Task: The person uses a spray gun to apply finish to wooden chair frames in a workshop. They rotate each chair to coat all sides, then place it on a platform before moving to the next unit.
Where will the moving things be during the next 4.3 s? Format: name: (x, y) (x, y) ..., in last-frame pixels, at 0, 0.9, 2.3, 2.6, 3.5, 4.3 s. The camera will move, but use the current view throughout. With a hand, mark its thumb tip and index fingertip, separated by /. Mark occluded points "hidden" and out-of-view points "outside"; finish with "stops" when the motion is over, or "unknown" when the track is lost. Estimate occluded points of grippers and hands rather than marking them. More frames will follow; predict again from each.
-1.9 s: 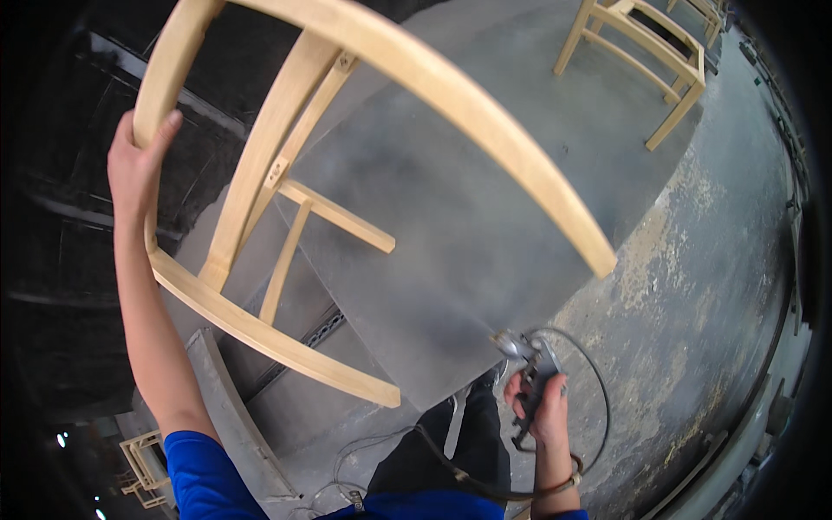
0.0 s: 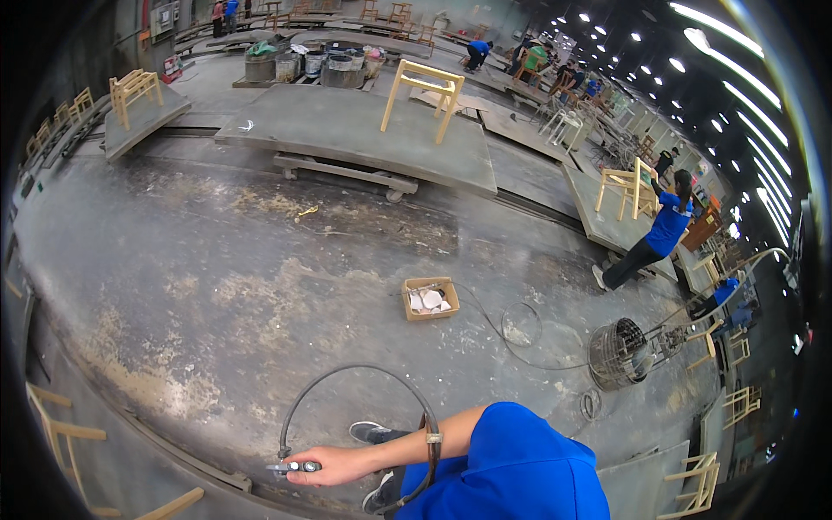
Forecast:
light wooden chair frame: (162, 507) (150, 513) outside stops
metal spray gun: (294, 467) (282, 451) outside outside (294, 513) (184, 510)
long dark spray hose: (430, 439) (399, 384) outside outside outside outside
left hand: outside (331, 513)/(329, 515) outside outside outside outside
right hand: (288, 479)/(281, 471) (275, 458)/(285, 466) outside outside (293, 515)/(303, 516) (174, 515)/(185, 494)

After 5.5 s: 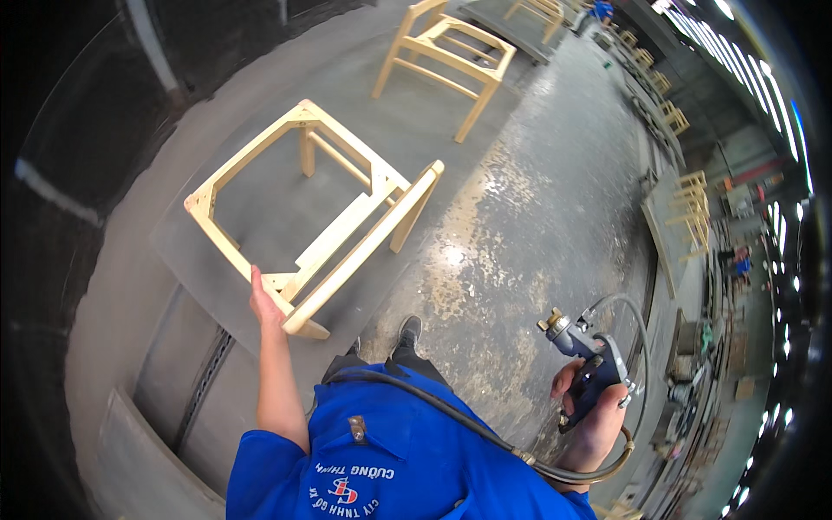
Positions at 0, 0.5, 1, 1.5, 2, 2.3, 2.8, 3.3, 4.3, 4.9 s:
light wooden chair frame: (318, 214) (295, 221) (305, 210) (285, 192) (268, 176) (268, 177) (269, 180) (291, 182) (404, 185) (400, 167)
metal spray gun: (588, 357) (589, 325) (604, 314) (564, 309) (555, 274) (493, 309) (519, 311) (531, 308) (564, 318) (544, 305)
long dark spray hose: (507, 446) (534, 407) (521, 419) (508, 408) (492, 392) (482, 395) (467, 407) (472, 401) (504, 393) (492, 380)
left hand: (252, 267)/(270, 270) (151, 331)/(157, 328) (271, 278)/(295, 269) (226, 261)/(249, 256) (207, 244)/(232, 238) (206, 241)/(223, 247) (204, 230)/(221, 220) (208, 248)/(225, 231) (320, 255)/(300, 253) (288, 205)/(271, 200)
right hand: (624, 389)/(585, 343) (637, 353)/(584, 315) (644, 330)/(595, 316) (614, 350)/(554, 293) (597, 305)/(545, 265) (532, 325)/(488, 298) (544, 347)/(514, 299) (543, 305)/(520, 301) (584, 333)/(554, 310) (554, 309)/(536, 300)

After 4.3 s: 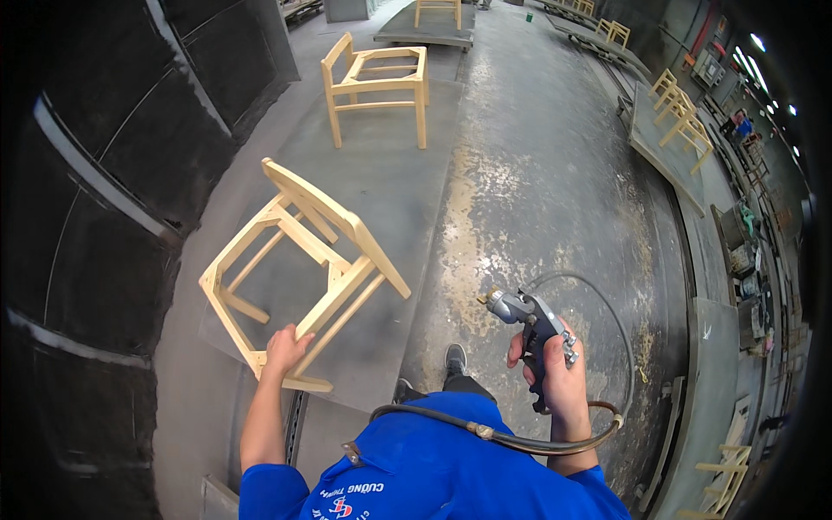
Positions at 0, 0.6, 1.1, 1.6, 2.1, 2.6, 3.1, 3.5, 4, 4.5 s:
light wooden chair frame: (296, 266) (286, 253) (294, 256) (279, 257) (256, 281) (254, 283) (268, 274) (278, 262) (290, 269) (315, 233)
metal spray gun: (530, 322) (516, 311) (529, 323) (545, 320) (531, 322) (507, 327) (499, 347) (504, 338) (497, 321) (512, 281)
long dark spray hose: (481, 430) (481, 413) (493, 415) (481, 416) (472, 426) (464, 434) (475, 435) (480, 425) (479, 416) (505, 376)
left hand: (311, 335)/(295, 339) (260, 305)/(248, 306) (244, 317)/(233, 310) (242, 317)/(237, 310) (268, 328)/(253, 344) (315, 344)/(305, 350) (316, 342)/(303, 346) (333, 345)/(325, 350) stops
right hand: (555, 335)/(523, 314) (524, 313)/(509, 306) (534, 317)/(523, 320) (571, 324)/(533, 330) (569, 334)/(526, 327) (539, 350)/(508, 322) (531, 371)/(500, 336) (528, 355)/(503, 326) (520, 334)/(498, 320) (530, 286)/(509, 284)

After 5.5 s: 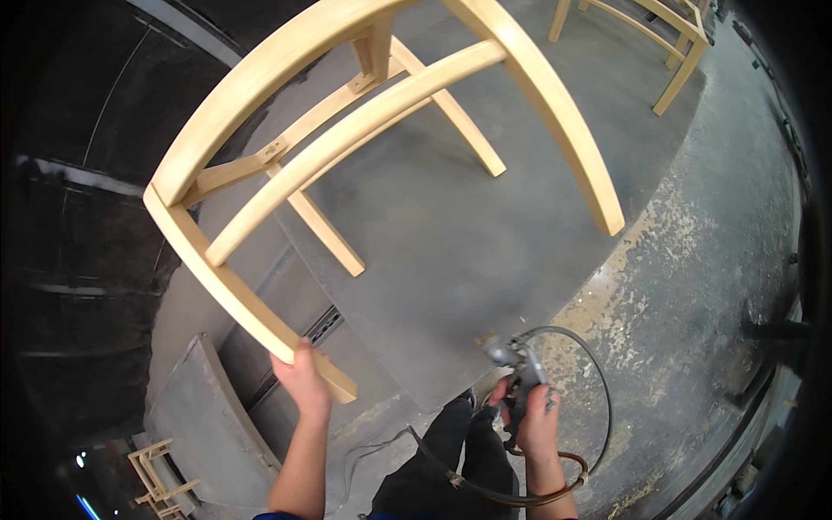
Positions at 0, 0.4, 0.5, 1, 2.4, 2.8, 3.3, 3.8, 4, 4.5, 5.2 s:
light wooden chair frame: (364, 117) (368, 136) (374, 145) (425, 151) (506, 91) (456, 121) (468, 34) (468, 34) (468, 34) (468, 34) hidden
metal spray gun: (520, 370) (460, 354) (478, 367) (576, 425) (713, 505) (716, 494) hidden outside outside outside outside
long dark spray hose: (501, 498) (489, 493) (497, 497) outside hidden hidden hidden outside outside outside outside
left hand: (302, 340)/(294, 341) (318, 341)/(304, 339) (325, 344)/(311, 341) (420, 363)/(417, 353) (459, 168)/(431, 124) (532, 260)/(484, 239) (469, 361)/(461, 359) (380, 513)/(383, 518) outside outside outside
right hand: (544, 385)/(512, 363) (468, 375)/(457, 347) (479, 381)/(472, 364) (577, 436)/(570, 418) unknown

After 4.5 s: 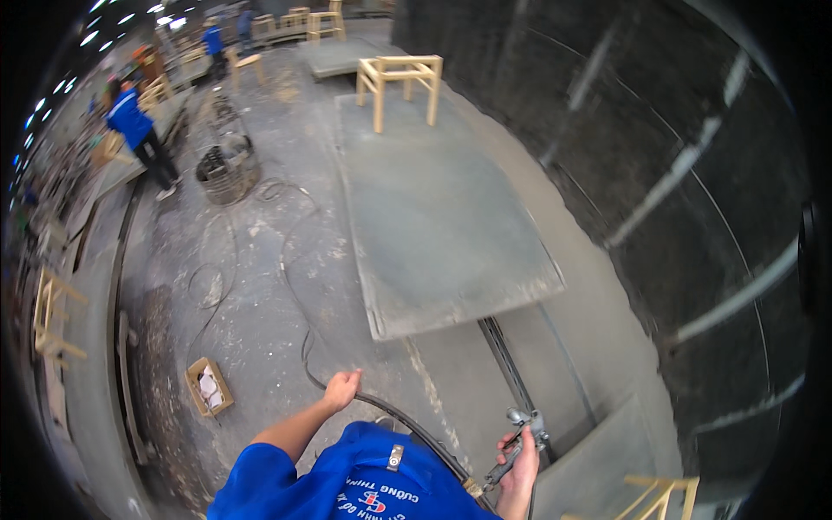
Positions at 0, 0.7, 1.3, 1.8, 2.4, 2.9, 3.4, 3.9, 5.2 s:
metal spray gun: (523, 435) (416, 288) hidden hidden (389, 249) (329, 274) hidden hidden hidden
long dark spray hose: (422, 435) (358, 354) (313, 323) (306, 276) (256, 262) (196, 328) (93, 254) (147, 249) (130, 291)
left hand: (358, 371)/(357, 389) (276, 346)/(293, 360) (265, 352)/(274, 368) (241, 327)/(232, 336) (139, 261)/(136, 276) (53, 271)/(62, 273) (50, 181)/(64, 164) (156, 186)/(139, 154) (95, 233)/(104, 241)
right hand: (531, 429)/(518, 433) (405, 284)/(405, 291) (330, 280)/(337, 282) (313, 275)/(320, 276) (391, 254)/(395, 251) (337, 274)/(336, 275) (256, 315)/(250, 317) (162, 180)/(143, 164) (188, 277)/(191, 280)

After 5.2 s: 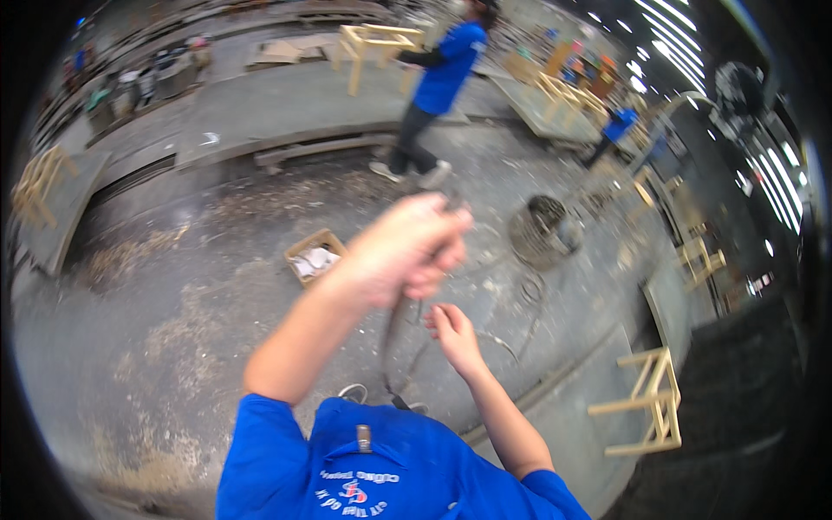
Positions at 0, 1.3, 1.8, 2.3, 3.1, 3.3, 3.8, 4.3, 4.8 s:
metal spray gun: hidden hidden hidden (541, 281) (525, 346) (535, 353) (504, 362) (462, 387) (569, 443)
long dark spray hose: (394, 331) (677, 376) (635, 438) (501, 432) (425, 412) (420, 414) (382, 386) (394, 395) (392, 404)
left hand: (471, 219)/(460, 234) (678, 432)/(661, 425) (632, 490)/(644, 458) (473, 441)/(526, 430) (385, 372)/(376, 374) (353, 385)/(348, 384) (305, 319)/(302, 310) (338, 330)/(341, 323) (365, 343)/(368, 335)
right hand: (432, 312)/(429, 306) (434, 357)/(434, 354) (477, 362)/(476, 362) (533, 331)/(531, 323) (519, 362)/(509, 352) (534, 369)/(519, 362) (518, 366)/(488, 372) (474, 382)/(456, 400) (588, 436)/(553, 451)

